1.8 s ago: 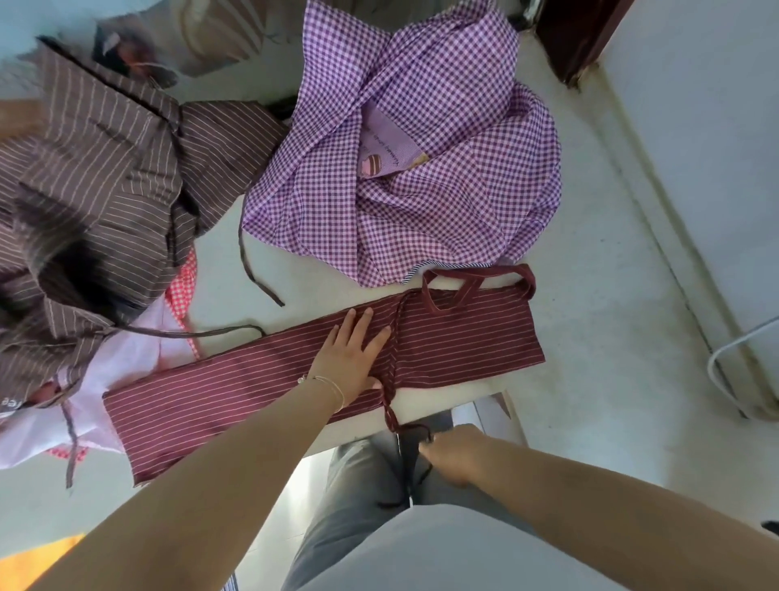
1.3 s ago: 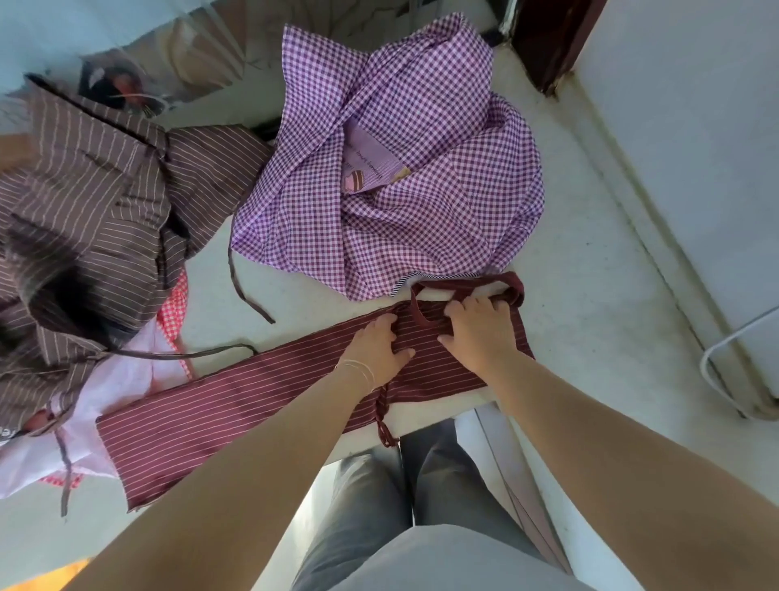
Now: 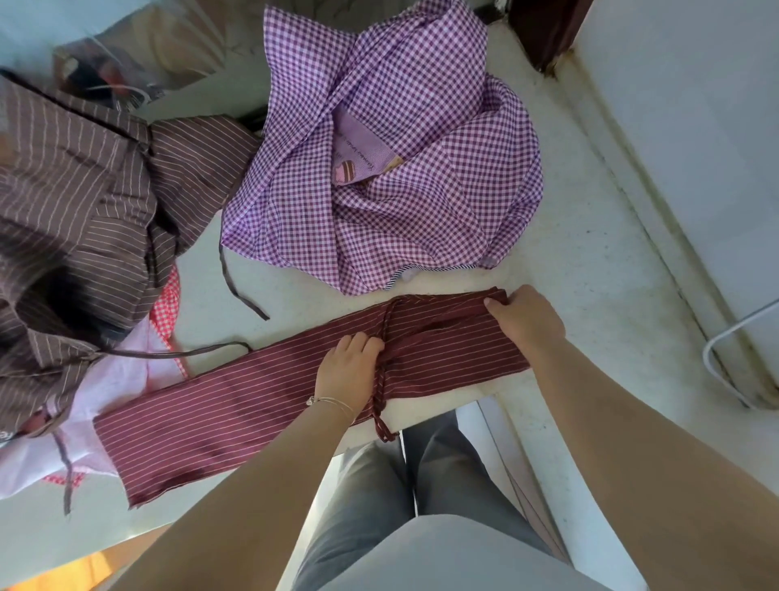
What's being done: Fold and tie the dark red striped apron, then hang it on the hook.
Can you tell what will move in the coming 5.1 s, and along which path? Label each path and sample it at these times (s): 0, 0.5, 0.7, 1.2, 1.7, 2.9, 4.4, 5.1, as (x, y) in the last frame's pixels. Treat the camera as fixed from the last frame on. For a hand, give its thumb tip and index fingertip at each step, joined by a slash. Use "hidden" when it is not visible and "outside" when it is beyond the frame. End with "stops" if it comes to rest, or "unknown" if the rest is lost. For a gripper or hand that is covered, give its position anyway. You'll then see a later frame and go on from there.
dark red striped apron: (304, 384) (261, 404) (249, 406) (254, 407) (245, 408) (247, 401) (325, 373) (346, 375)
left hand: (372, 356)/(382, 340) (345, 392)/(368, 351) (315, 394)/(326, 367) (249, 375)/(255, 375) (227, 377)/(232, 388) (148, 435)/(110, 450) (283, 389)/(285, 348) (312, 404)/(316, 370)
right hand: (485, 301)/(507, 309) (388, 318)/(393, 309) (302, 369)/(317, 354) (302, 360)/(299, 343) (306, 391)/(323, 344) (263, 427)/(255, 389) (365, 343)/(369, 356) (379, 323)/(387, 322)

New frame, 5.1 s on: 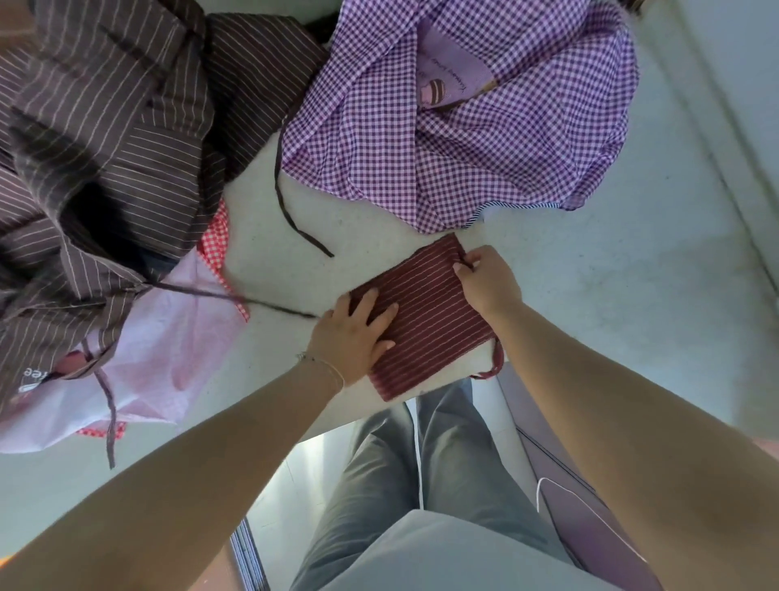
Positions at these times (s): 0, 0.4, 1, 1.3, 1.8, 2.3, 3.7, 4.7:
dark red striped apron: (422, 316) (428, 324) (428, 325) (433, 320) (450, 294) (452, 293) (455, 281) (255, 200)
left hand: (388, 345)/(386, 312) (413, 359)/(438, 323) (354, 338)/(400, 310) (376, 339)/(400, 311) (405, 259)/(400, 279) (422, 236)/(408, 263) (459, 229)/(462, 235) (181, 140)/(197, 93)
right hand: (460, 262)/(466, 262) (443, 258)/(444, 247) (455, 374)/(434, 337) (450, 384)/(432, 336) (505, 291)/(481, 291) (493, 286)/(489, 301) (518, 186)/(513, 207) (340, 94)/(363, 72)

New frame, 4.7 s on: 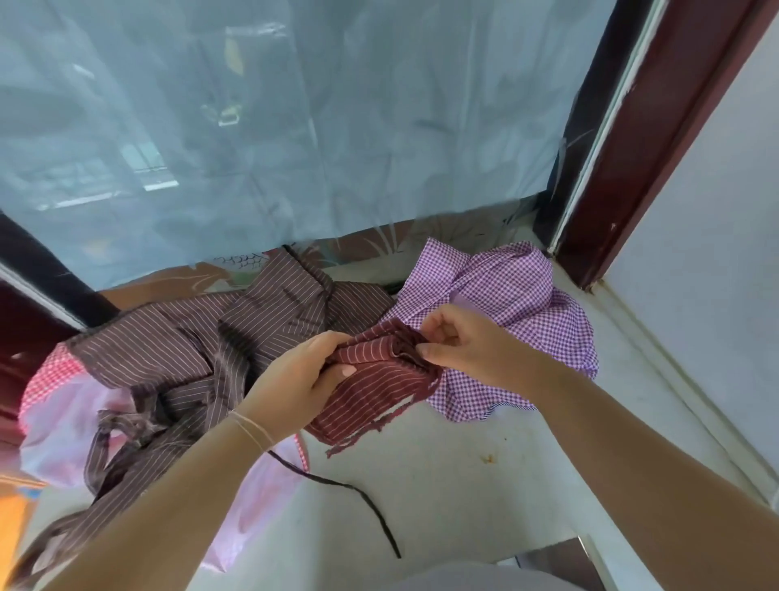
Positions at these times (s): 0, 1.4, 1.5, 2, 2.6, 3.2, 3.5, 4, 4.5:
dark red striped apron: (375, 384) (355, 313) (367, 323) (383, 341) (392, 300) (386, 283) (354, 300) (369, 315) (381, 354)
left hand: (354, 359)/(358, 342) (349, 300)/(340, 292) (357, 308)/(351, 301) (368, 321)/(359, 295) (386, 349)/(378, 282) (383, 320)/(367, 280) (337, 282)/(336, 281) (353, 316)/(308, 244) (374, 351)/(367, 309)
right hand: (414, 350)/(424, 345) (419, 313)/(424, 346) (455, 273)/(447, 273) (396, 349)/(390, 320) (408, 305)/(406, 310) (417, 269)/(408, 264) (391, 269)/(371, 277) (381, 290)/(380, 275) (416, 270)/(398, 285)

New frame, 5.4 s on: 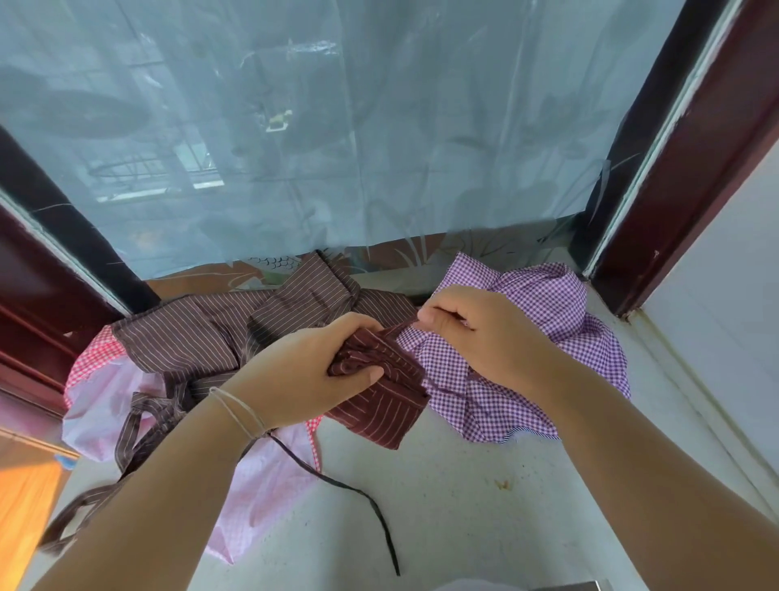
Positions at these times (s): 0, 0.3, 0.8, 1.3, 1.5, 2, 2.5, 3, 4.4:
dark red striped apron: (380, 390) (370, 337) (393, 347) (398, 401) (407, 415) (398, 411) (416, 518) (438, 543) (456, 537)
left hand: (382, 365)/(384, 327) (352, 305)/(339, 301) (375, 285)/(387, 303) (406, 349)/(402, 339) (413, 363)/(426, 356) (397, 349)/(403, 356) (418, 422)/(428, 431) (426, 447)/(431, 443) (441, 432)/(467, 438)
right hand: (420, 309)/(411, 315) (422, 317)/(422, 353) (417, 336)/(433, 360) (422, 285)/(449, 331) (408, 295)/(432, 337) (412, 325)/(404, 398) (406, 411)/(426, 439) (436, 417)/(451, 446) (416, 381)/(414, 400)

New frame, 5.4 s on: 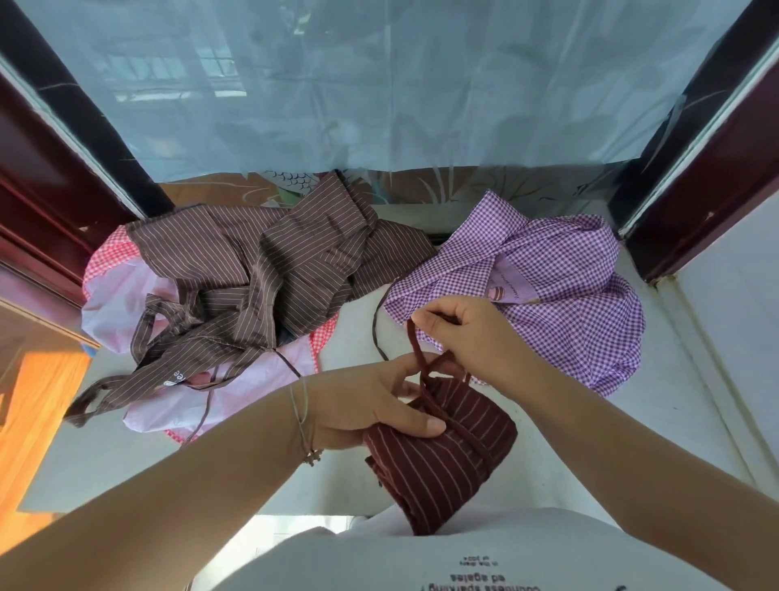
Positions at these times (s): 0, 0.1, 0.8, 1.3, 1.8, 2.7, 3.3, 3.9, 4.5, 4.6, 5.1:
dark red striped apron: (441, 451) (443, 438) (423, 349) (415, 324) (416, 336) (430, 358) (427, 345) (370, 285) (386, 320) (395, 330) (366, 267)
left hand: (436, 432)/(466, 374) (437, 422)/(462, 362) (425, 337)/(428, 285) (409, 307)/(399, 281) (412, 314)/(417, 291) (427, 305)/(431, 323) (412, 285)/(416, 300) (337, 252)/(346, 268) (363, 256)/(378, 272) (377, 255)/(381, 279) (331, 225)/(339, 254)
right hand: (414, 312)/(406, 318) (407, 308)/(400, 310) (410, 310)/(413, 288) (446, 266)/(428, 272) (413, 287)/(407, 288) (426, 229)/(396, 264) (437, 263)/(425, 297) (411, 325)/(399, 340) (443, 295)/(451, 311) (445, 267)/(446, 288) (398, 313)/(394, 345)

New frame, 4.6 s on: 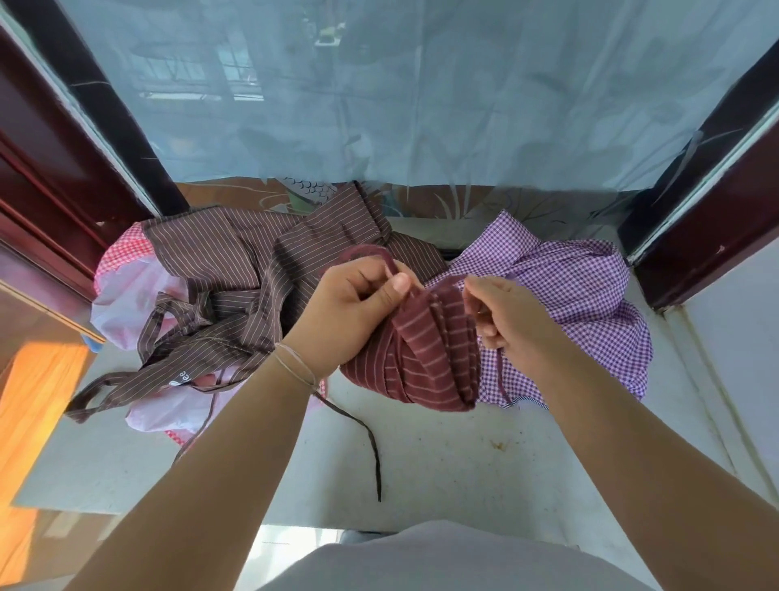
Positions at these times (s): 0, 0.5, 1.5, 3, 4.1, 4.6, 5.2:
dark red striped apron: (417, 347) (391, 283) (465, 483) (420, 379) (427, 347) (436, 325) (472, 393)
left hand: (408, 273)/(407, 296) (356, 239)/(362, 268) (449, 422)/(448, 444) (418, 298)/(419, 323) (408, 254)/(423, 261) (383, 242)/(408, 258) (453, 342)/(453, 342)
right hand: (467, 287)/(468, 308) (424, 332)/(419, 363) (442, 344)/(439, 359) (420, 337)/(423, 337) (433, 270)/(408, 301) (447, 277)/(445, 278) (412, 282)/(427, 308)

